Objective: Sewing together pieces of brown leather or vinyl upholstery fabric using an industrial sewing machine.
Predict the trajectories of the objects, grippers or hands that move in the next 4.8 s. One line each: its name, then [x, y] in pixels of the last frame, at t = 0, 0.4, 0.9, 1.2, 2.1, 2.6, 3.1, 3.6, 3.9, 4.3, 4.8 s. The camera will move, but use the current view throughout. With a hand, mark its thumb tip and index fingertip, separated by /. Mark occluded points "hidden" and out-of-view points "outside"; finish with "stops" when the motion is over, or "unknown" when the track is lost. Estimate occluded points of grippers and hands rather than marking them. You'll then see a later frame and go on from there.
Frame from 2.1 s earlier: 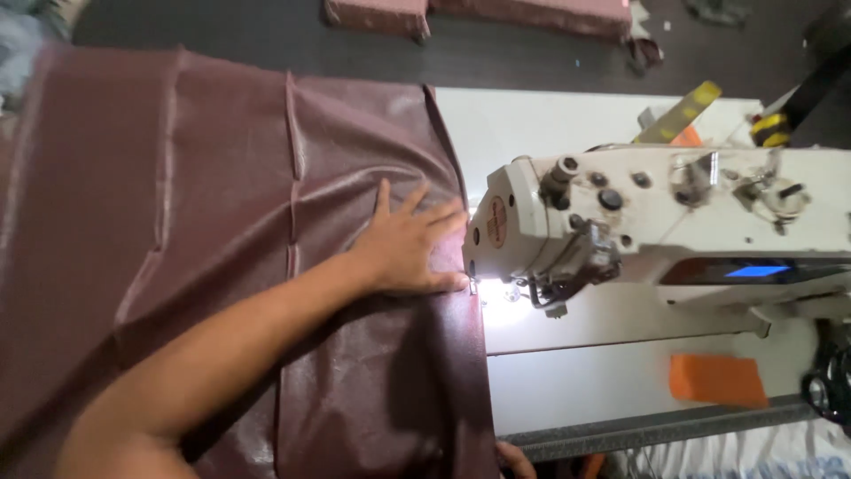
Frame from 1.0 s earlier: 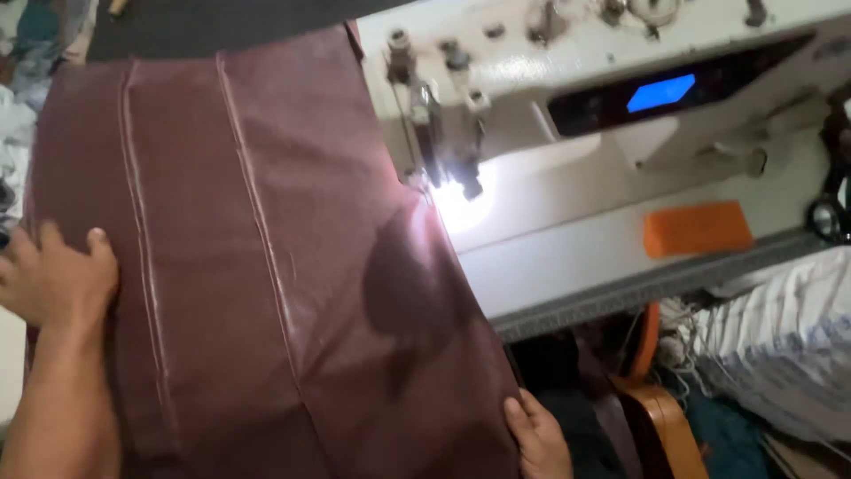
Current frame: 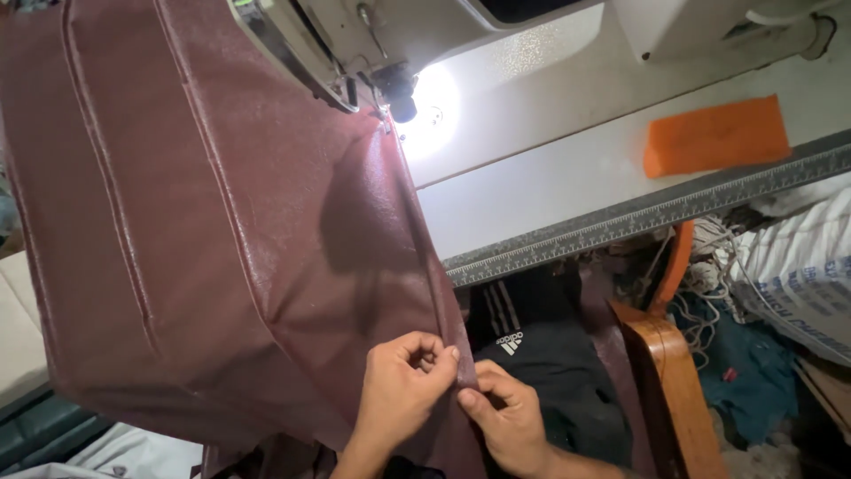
brown vinyl panel with piped seams: [233, 239] [244, 230] [246, 244] [241, 246] [230, 239] [237, 234] [242, 225] [246, 197] [233, 194] [207, 236] [214, 236]
left hand: [453, 351]/[447, 364] [467, 359]/[450, 362] [162, 259]/[108, 252] [161, 235]/[108, 221] [435, 254]/[416, 173] [443, 289]/[419, 212] [441, 275]/[408, 182] [449, 291]/[418, 184] [457, 294]/[423, 187] [452, 294]/[409, 197] [459, 290]/[377, 179]
right hand: [468, 392]/[460, 385] [456, 328]/[466, 308] [479, 329]/[480, 318] [477, 333]/[475, 323] [487, 348]/[484, 338] [505, 365]/[502, 360] [511, 368]/[508, 364] [500, 367]/[498, 361] [698, 230]/[728, 190] [469, 200]/[461, 159] [438, 214]/[422, 179]

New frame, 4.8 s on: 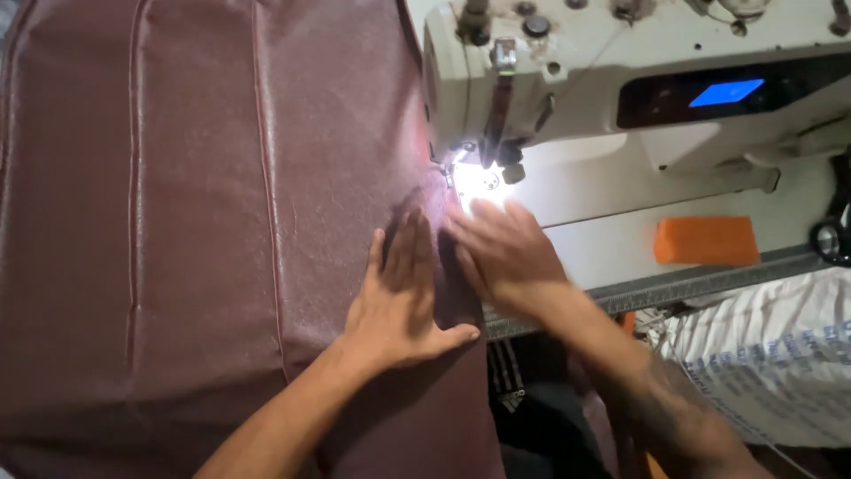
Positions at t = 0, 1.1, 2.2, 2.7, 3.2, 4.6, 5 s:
brown vinyl panel with piped seams: [239, 253] [232, 244] [237, 206] [243, 187] [250, 174] [237, 257] [233, 269]
left hand: [471, 335]/[416, 224] [464, 301]/[445, 211] [457, 251]/[428, 153] [455, 229]/[428, 141] [454, 201]/[437, 111] [109, 233]/[36, 205] [76, 251]/[19, 236]
right hand: [464, 264]/[454, 231] [480, 365]/[463, 327] [465, 310]/[456, 276] [459, 287]/[453, 251] [456, 262]/[449, 232] [468, 410]/[431, 371] [478, 384]/[399, 375]

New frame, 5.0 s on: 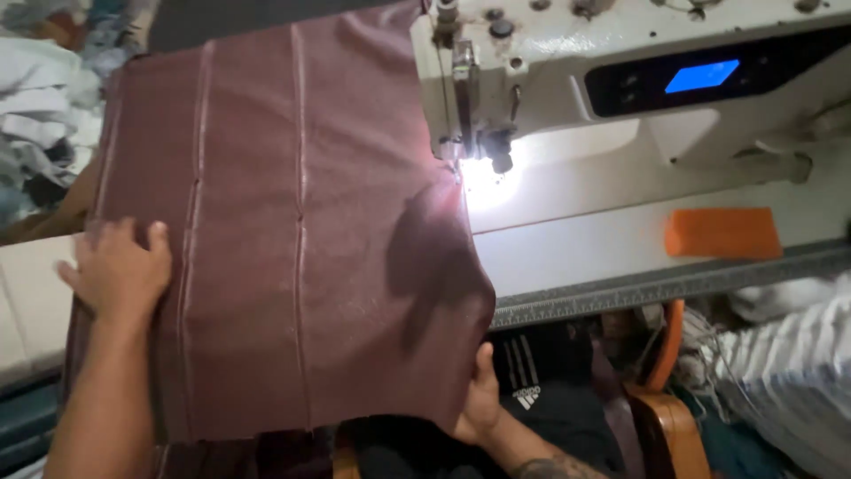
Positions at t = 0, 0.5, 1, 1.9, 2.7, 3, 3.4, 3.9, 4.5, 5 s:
brown vinyl panel with piped seams: [279, 239] [282, 229] [294, 238] [296, 238] [303, 234] [295, 231] [299, 227] [294, 222] [295, 216] [297, 187]
left hand: [165, 229]/[126, 219] [171, 232]/[129, 217] [186, 256]/[153, 242] [479, 380]/[467, 383] [489, 397]/[472, 402] [490, 398]/[475, 401] [456, 268]/[438, 232] [468, 264]/[456, 190] [459, 266]/[446, 187] [455, 264]/[445, 184]
right hand: [488, 342]/[418, 337] [469, 336]/[412, 326] [477, 403]/[463, 388] [471, 416]/[461, 400] [476, 355]/[485, 338] [471, 357]/[481, 339] [481, 355]/[487, 346] [485, 369]/[486, 362] [490, 393]/[495, 389] unknown

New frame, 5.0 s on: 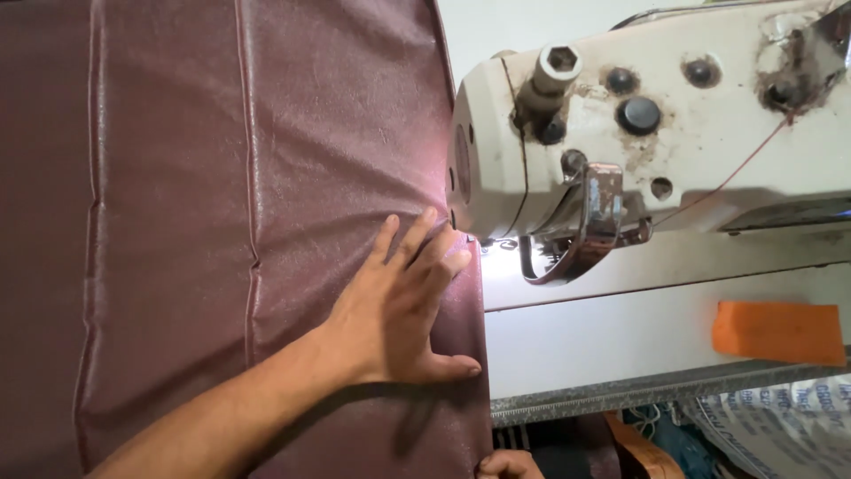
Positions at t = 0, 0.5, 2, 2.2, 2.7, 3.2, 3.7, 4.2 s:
brown vinyl panel with piped seams: [233, 253] [235, 223] [211, 196] [194, 226] [193, 287] [182, 307] [182, 289] [187, 278]
white piping cord: hidden hidden outside [507, 418] [543, 476] outside outside outside
left hand: [472, 369]/[460, 248] [474, 325]/[448, 192] [483, 239]/[466, 101] [483, 237]/[464, 113] [504, 392]/[497, 343] [510, 399]/[503, 376] [483, 445]/[471, 409] [491, 372]/[491, 305]

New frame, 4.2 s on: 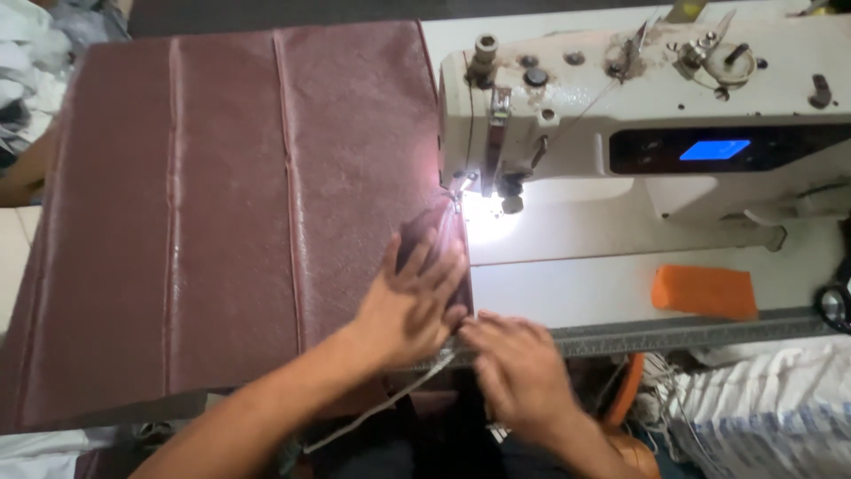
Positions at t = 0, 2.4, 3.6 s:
brown vinyl panel with piped seams: [253, 213] [254, 197] [253, 168]
white piping cord: [392, 399] [478, 401] [481, 380]
left hand: [458, 311]/[459, 260] [459, 313]/[448, 215] [457, 257]/[435, 175]
right hand: [476, 361]/[464, 324] [480, 447]/[478, 406] [488, 427]/[487, 404]

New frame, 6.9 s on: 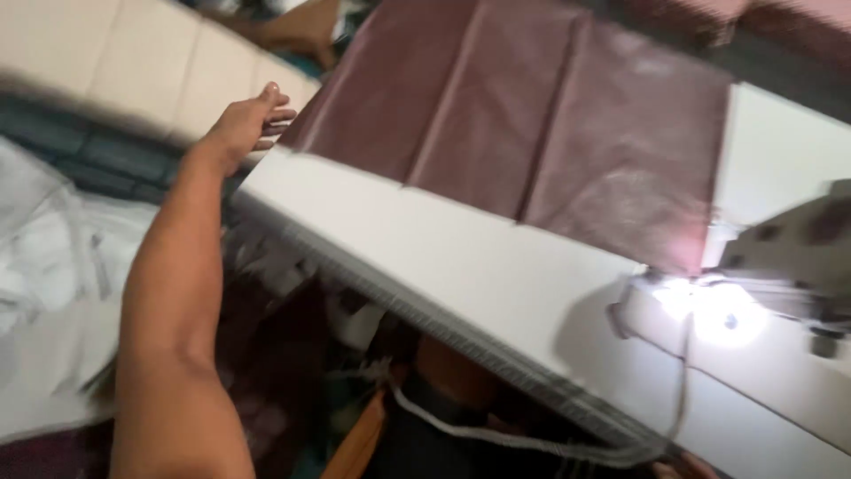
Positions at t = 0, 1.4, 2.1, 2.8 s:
loose brown vinyl piece: [273, 392] [273, 392] [435, 385] [438, 301]
left hand: [282, 101]/[292, 111] [241, 299]/[241, 313] [332, 391]/[312, 350] [268, 394]/[286, 395]

